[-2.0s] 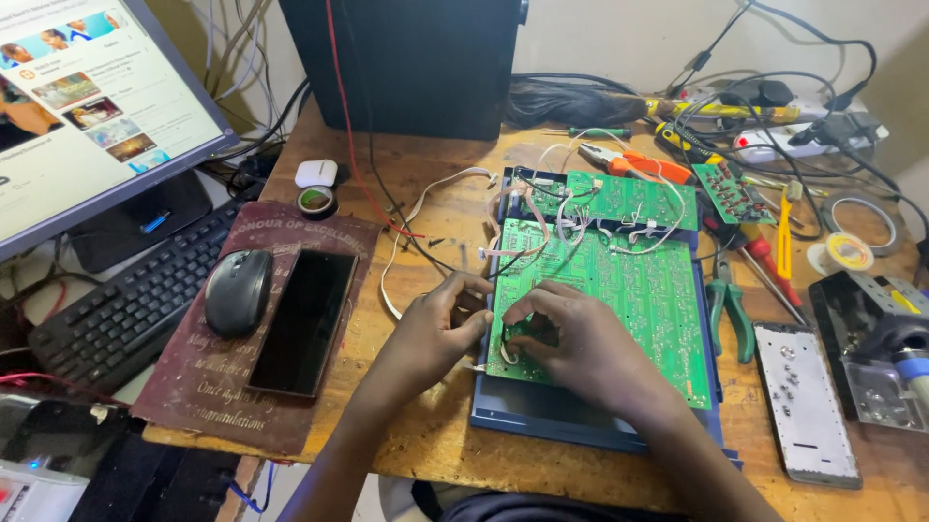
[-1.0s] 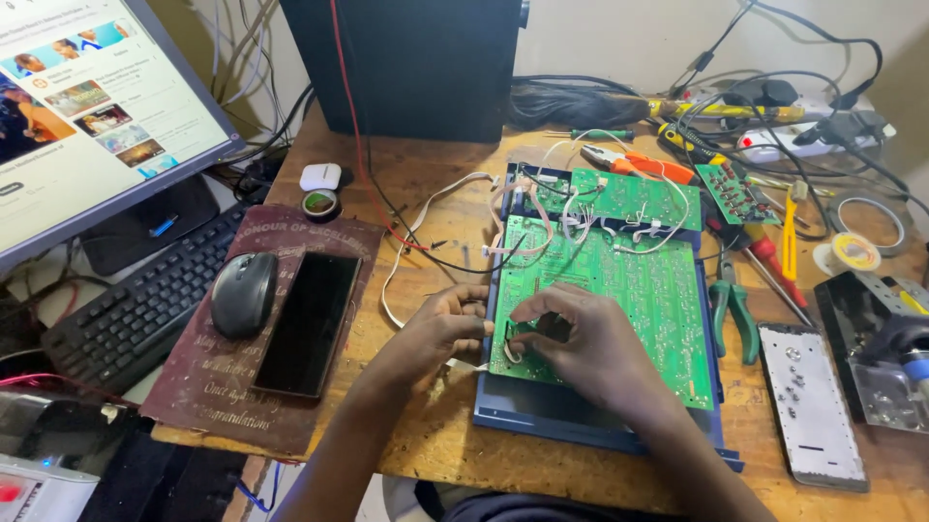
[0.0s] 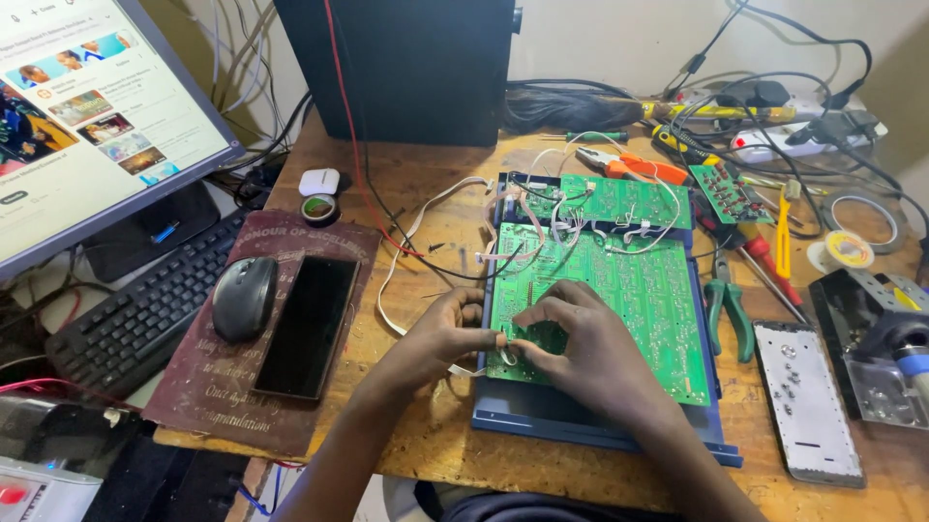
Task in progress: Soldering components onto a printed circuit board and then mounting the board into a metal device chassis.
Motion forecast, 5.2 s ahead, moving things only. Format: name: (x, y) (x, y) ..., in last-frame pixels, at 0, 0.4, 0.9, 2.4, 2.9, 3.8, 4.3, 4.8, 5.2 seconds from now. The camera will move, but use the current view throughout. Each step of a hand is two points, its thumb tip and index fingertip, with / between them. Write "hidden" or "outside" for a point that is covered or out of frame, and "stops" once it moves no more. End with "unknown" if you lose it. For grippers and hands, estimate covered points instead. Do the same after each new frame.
blue metal chassis with green circuit board: (599, 312) (598, 312) (605, 310) (610, 272) (637, 251) (760, 264) (789, 271) (820, 275) (803, 266)
left hand: (508, 338)/(494, 301) (511, 337)/(496, 298) (485, 325)/(506, 290) (525, 284)/(533, 221) (598, 246)/(608, 175) (751, 248)/(769, 226) (784, 253)/(786, 249) (793, 256)/(788, 252) (778, 253)/(780, 248)
right hand: (519, 347)/(519, 324) (518, 344)/(514, 315) (519, 342)/(517, 315) (556, 297)/(570, 257) (643, 270)/(652, 224) (786, 283)/(768, 260) (825, 301)/(806, 263) (852, 350)/(840, 336) (820, 348)/(820, 359)

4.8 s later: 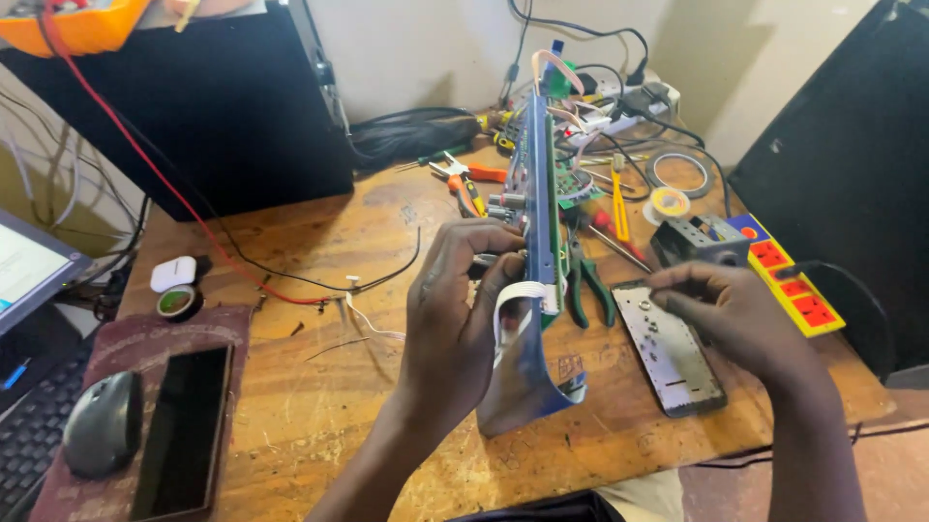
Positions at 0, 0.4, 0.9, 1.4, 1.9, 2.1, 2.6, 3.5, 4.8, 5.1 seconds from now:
blue metal chassis with green circuit board: (539, 264) (527, 259) (527, 262) (522, 264) (523, 263) (520, 263) (515, 265) (496, 269) stops
small metal washer: hidden hidden hidden hidden hidden hidden hidden (513, 252) (495, 257) (494, 258)
left hand: (511, 255)/(514, 250) (503, 254)/(510, 248) (500, 255)/(509, 249) (494, 254)/(506, 249) (495, 254)/(507, 248) (494, 252)/(506, 249) (487, 252)/(501, 249) (469, 256)/(483, 247) (465, 255)/(478, 244) (464, 258)/(476, 242)
right hand: (656, 297)/(648, 287) (641, 301)/(649, 309) (641, 306)/(661, 314) (652, 311)/(647, 314) (645, 313)/(673, 314) (642, 310)/(666, 320) (629, 294)/(636, 309) (516, 252)/(538, 262) (573, 254)/(539, 240) (582, 264)/(591, 240)

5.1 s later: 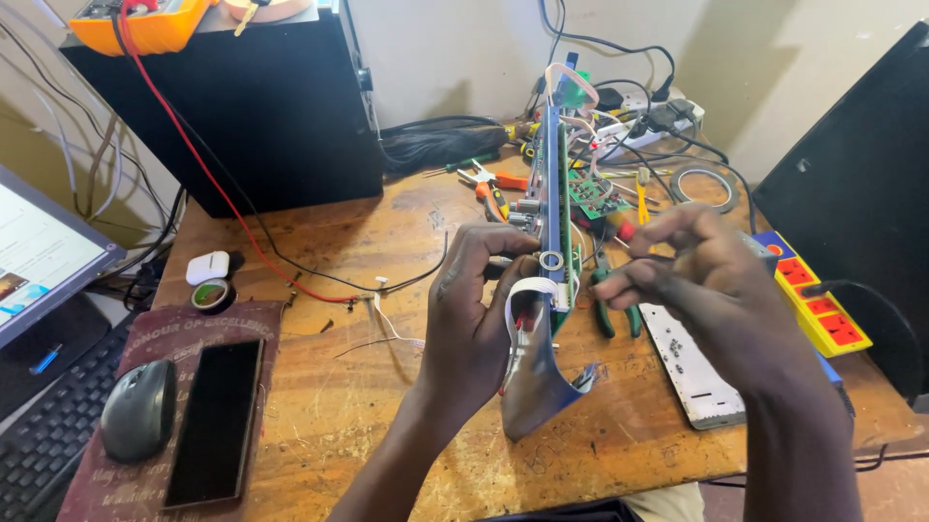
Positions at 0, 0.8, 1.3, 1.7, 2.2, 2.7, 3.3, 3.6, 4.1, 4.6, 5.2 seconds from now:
blue metal chassis with green circuit board: (550, 271) (557, 271) (564, 273) (566, 274) (566, 269) (564, 271) (576, 269) (578, 270) (577, 271) (567, 269) (556, 270)
left hand: (523, 259)/(534, 245) (533, 256)/(540, 241) (539, 256)/(544, 248) (540, 258)/(547, 250) (540, 258)/(548, 239) (540, 263)/(574, 246) (547, 273)/(545, 266) (547, 272)/(559, 261) (557, 266)/(560, 262) (535, 267)/(549, 236) (535, 262)/(537, 255)
right hand: (631, 271)/(638, 248) (567, 330)/(559, 311) (621, 240)/(622, 220) (596, 269)/(582, 243) (601, 269)/(598, 244) (595, 266)/(584, 230) (617, 270)/(600, 253) (619, 277)/(605, 251) (620, 278)/(602, 251) (602, 273)/(584, 250) (592, 272)/(579, 238)

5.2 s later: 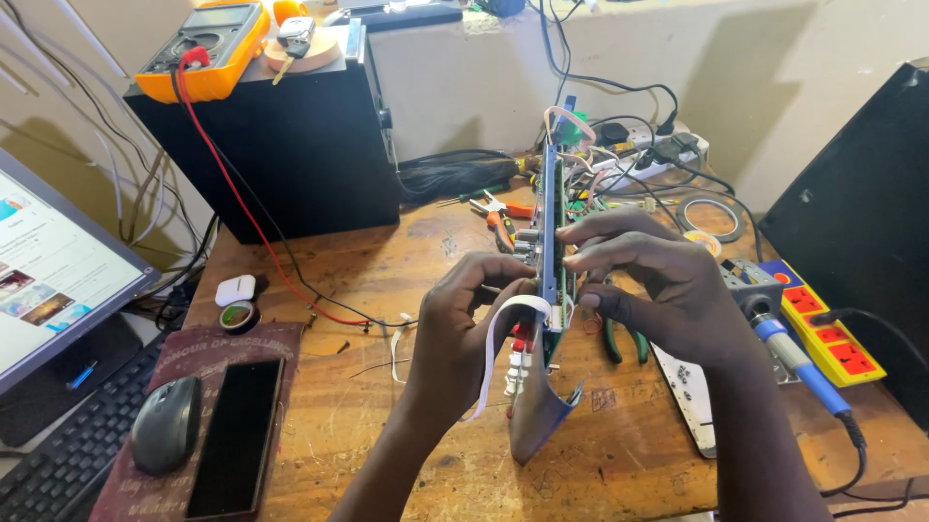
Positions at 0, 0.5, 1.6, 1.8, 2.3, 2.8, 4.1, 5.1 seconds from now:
left hand: (530, 285)/(533, 280) (525, 283)/(530, 271) (532, 285)/(534, 282) (534, 285)/(534, 282) (533, 284)/(534, 286) (546, 294)/(540, 286) (541, 282)/(551, 269) (541, 296)/(540, 289)
right hand: (583, 295)/(570, 264) (558, 370)/(562, 365) (563, 289)/(551, 279) (560, 290)/(548, 278) (595, 276)/(593, 250) (588, 301)/(568, 224) (593, 301)/(562, 250) (593, 299)/(557, 248)

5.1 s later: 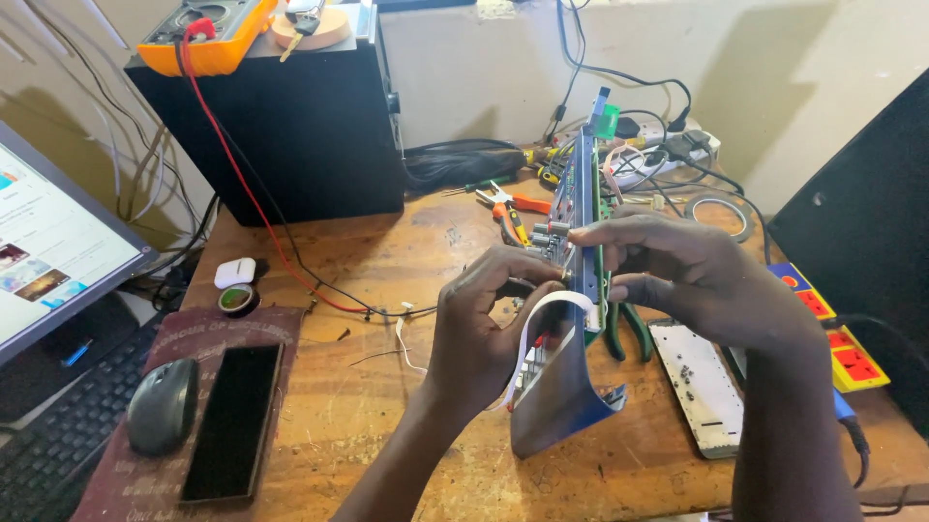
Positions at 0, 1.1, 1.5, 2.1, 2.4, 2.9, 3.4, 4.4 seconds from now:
left hand: (561, 289)/(560, 281) (561, 290)/(560, 262) (567, 285)/(561, 275) (563, 273)/(556, 261) (546, 298)/(555, 264) (572, 290)/(571, 267) (555, 283)/(563, 279) (564, 289)/(559, 269)
right hand: (613, 294)/(577, 240) (614, 294)/(585, 240) (616, 292)/(589, 244) (614, 292)/(588, 242) (617, 294)/(593, 244) (621, 292)/(596, 244) (611, 294)/(600, 231) (610, 303)/(614, 262)

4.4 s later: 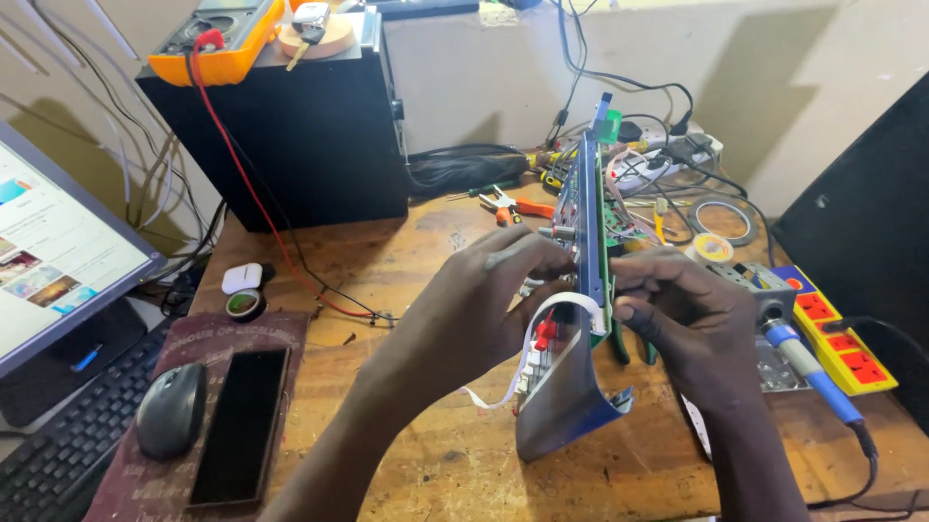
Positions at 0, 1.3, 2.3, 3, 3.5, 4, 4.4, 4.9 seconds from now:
blue metal chassis with green circuit board: (584, 290) (579, 287) (563, 287) stops
left hand: (569, 291)/(564, 271) (585, 322)/(554, 281) (541, 282)/(540, 272) (541, 281)/(540, 273) (556, 299)/(534, 281) (561, 312)/(532, 280) (554, 318)/(534, 280) (568, 307)/(537, 275)
right hand: (615, 305)/(618, 264) (610, 299)/(609, 268) (593, 297)/(586, 274) (589, 309)/(590, 255) (591, 300)/(589, 265) (588, 296)/(586, 266) (589, 292)/(588, 263) (595, 293)/(595, 264)

